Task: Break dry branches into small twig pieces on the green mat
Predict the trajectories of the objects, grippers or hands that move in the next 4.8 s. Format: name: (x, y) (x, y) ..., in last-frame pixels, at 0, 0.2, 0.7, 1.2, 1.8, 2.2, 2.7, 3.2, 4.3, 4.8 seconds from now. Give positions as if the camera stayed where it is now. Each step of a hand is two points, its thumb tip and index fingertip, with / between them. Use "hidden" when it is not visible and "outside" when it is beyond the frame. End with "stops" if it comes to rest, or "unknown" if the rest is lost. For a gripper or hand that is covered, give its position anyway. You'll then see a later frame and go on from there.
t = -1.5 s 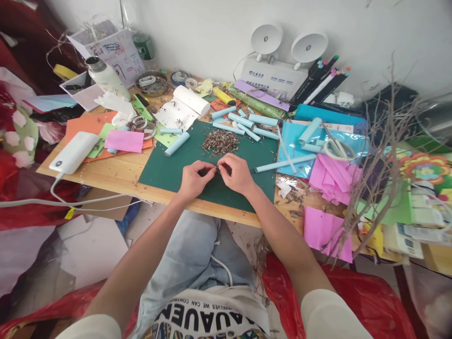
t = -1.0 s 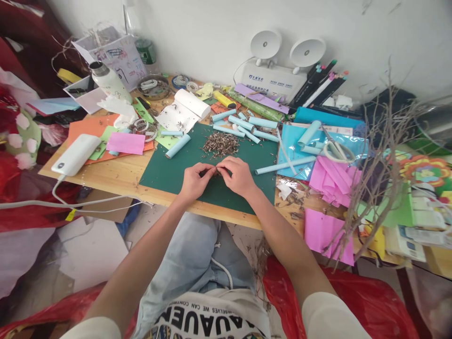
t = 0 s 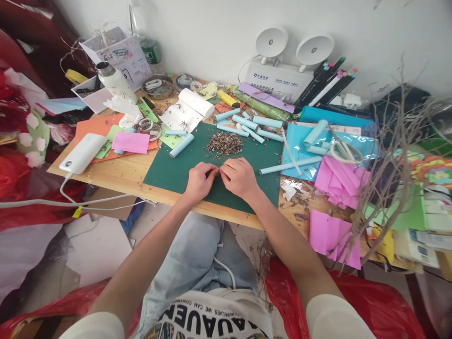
small dry brown twig: hidden hidden hidden hidden hidden (208, 139) (214, 145) (231, 155) (225, 161) (223, 161)
left hand: (217, 170)/(219, 173) (217, 170)/(219, 173) (219, 171)/(219, 176) (203, 151)/(209, 148) (204, 147)/(206, 149) (206, 141)/(207, 141) (213, 145)/(212, 146) (227, 163)/(229, 162) (226, 163)/(224, 161) (223, 164)/(222, 160)
right hand: (222, 169)/(222, 176) (223, 169)/(221, 174) (226, 169)/(224, 171) (222, 171)/(222, 172) (223, 167)/(221, 170) (225, 165)/(223, 169) (232, 158)/(229, 153) (230, 156)/(230, 158) (224, 165)/(224, 165) (225, 163)/(223, 165)

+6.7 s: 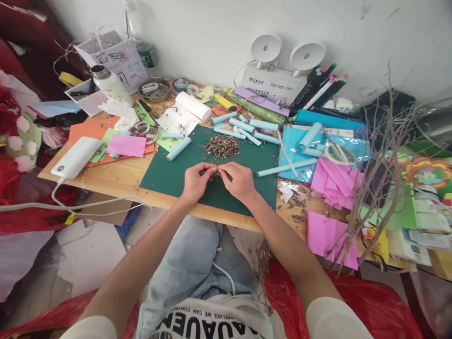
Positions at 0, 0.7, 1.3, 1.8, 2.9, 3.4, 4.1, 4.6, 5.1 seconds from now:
left hand: (218, 168)/(216, 169) (217, 168)/(215, 169) (219, 169)/(218, 169) (217, 168)/(217, 169) (219, 170)/(219, 172) (215, 167)/(216, 169) (208, 163)/(214, 163) (216, 168)/(216, 163) (217, 169)/(217, 164)

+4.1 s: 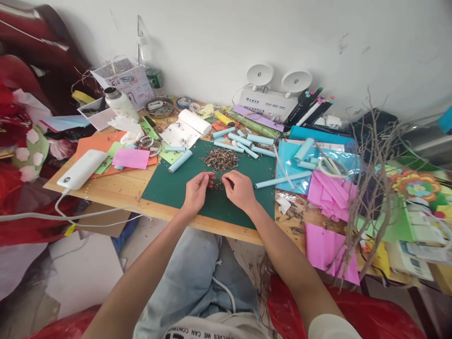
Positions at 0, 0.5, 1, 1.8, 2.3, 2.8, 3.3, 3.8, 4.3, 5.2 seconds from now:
small dry brown twig: hidden hidden hidden hidden (214, 171) (217, 175) (220, 177) (218, 175) (220, 177) (220, 179)
left hand: (209, 175)/(215, 176) (216, 180)/(217, 175) (217, 181)/(217, 176) (216, 180)/(215, 184) (212, 174)/(215, 176) (215, 177)/(218, 177) (221, 176)/(221, 179) (220, 179)/(220, 176) stops

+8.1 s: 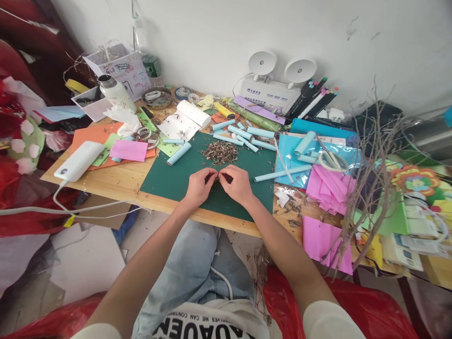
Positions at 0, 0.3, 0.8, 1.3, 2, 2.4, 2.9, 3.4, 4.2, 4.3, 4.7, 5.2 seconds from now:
left hand: (216, 175)/(218, 176) (215, 174)/(217, 175) (215, 176)/(218, 176) (213, 175)/(215, 176) (205, 167)/(204, 164) (215, 161)/(217, 154) (220, 142)/(220, 144) unknown
right hand: (221, 175)/(219, 178) (223, 173)/(221, 177) (221, 174)/(218, 178) (221, 174)/(219, 176) (221, 179)/(210, 176) (231, 171)/(222, 171) (228, 173)/(219, 174) (228, 174)/(218, 175) (228, 174)/(219, 176) (228, 174)/(219, 175) (227, 174)/(218, 175) (227, 170)/(222, 168)

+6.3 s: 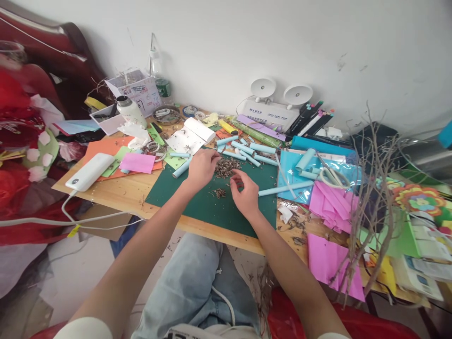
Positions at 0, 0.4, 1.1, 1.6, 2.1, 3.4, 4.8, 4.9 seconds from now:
thin dry brown twig: (221, 157) (228, 176) (222, 183) (220, 184) (219, 186) (217, 187) (213, 191) (213, 190)
left hand: (218, 157)/(219, 161) (230, 177)/(228, 181) (220, 184)/(221, 188) (216, 186)/(218, 187) (217, 186)/(219, 190) (213, 187)/(216, 184) (211, 191)/(213, 193) (211, 191)/(213, 193)
right hand: (232, 180)/(232, 171) (230, 180)/(229, 175) (224, 184)/(222, 186) (225, 185)/(221, 187) (222, 186)/(220, 187) (221, 187)/(221, 189) (228, 183)/(224, 186) (229, 183)/(225, 186)

